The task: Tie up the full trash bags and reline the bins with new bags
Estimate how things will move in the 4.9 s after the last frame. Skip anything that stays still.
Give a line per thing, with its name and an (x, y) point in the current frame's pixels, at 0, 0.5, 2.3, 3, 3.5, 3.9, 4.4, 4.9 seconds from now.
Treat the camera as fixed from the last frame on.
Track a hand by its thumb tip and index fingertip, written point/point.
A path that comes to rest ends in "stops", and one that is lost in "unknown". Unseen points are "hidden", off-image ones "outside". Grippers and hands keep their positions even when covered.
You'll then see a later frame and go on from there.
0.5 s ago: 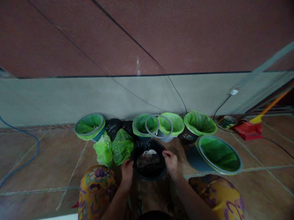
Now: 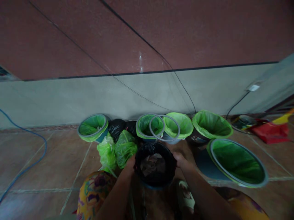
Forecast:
black drawstring trash bag: (155, 164) (154, 163) (153, 163) (153, 163) (153, 164) (155, 172) (157, 170) (158, 165)
left hand: (136, 154)/(138, 157) (137, 154)/(138, 153) (139, 177)/(137, 176) unknown

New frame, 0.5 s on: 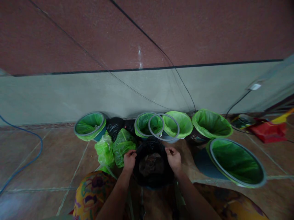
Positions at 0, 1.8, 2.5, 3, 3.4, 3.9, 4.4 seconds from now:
black drawstring trash bag: (153, 163) (152, 163) (152, 164) (152, 164) (154, 174) (157, 172) (157, 166)
left hand: (136, 153)/(137, 153) (138, 177)/(136, 177) unknown
right hand: (167, 147)/(166, 149) (171, 176)/(172, 180) unknown

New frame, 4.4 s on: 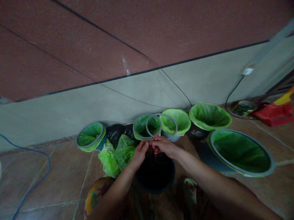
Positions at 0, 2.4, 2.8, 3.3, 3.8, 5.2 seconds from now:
left hand: (150, 144)/(153, 146) (155, 157)/(156, 160) (152, 155)/(155, 158) (153, 155)/(156, 158) (147, 156)/(147, 158) (154, 153)/(155, 156)
right hand: (151, 145)/(153, 147) (154, 157)/(155, 156) (161, 150)/(155, 146) (160, 151)/(157, 153) (170, 157)/(173, 157) (157, 155)/(157, 159)

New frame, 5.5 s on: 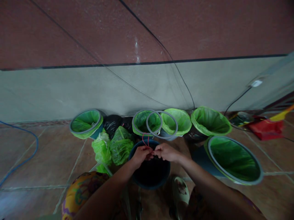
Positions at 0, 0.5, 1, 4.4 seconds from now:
black drawstring trash bag: (150, 168) (150, 169) (151, 170) (108, 128)
left hand: (153, 151)/(153, 152) (150, 155)/(153, 156) (149, 150)/(151, 152) (106, 139)/(103, 137)
right hand: (154, 153)/(155, 157) (155, 151)/(151, 153) (152, 151)/(149, 154) (117, 128)/(118, 119)

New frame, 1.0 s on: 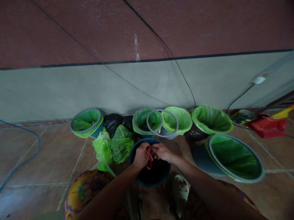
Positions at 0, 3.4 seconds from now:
black drawstring trash bag: (151, 168) (109, 127)
left hand: (150, 149)/(151, 150) (106, 138)/(104, 135)
right hand: (153, 150)/(149, 153) (118, 127)/(118, 118)

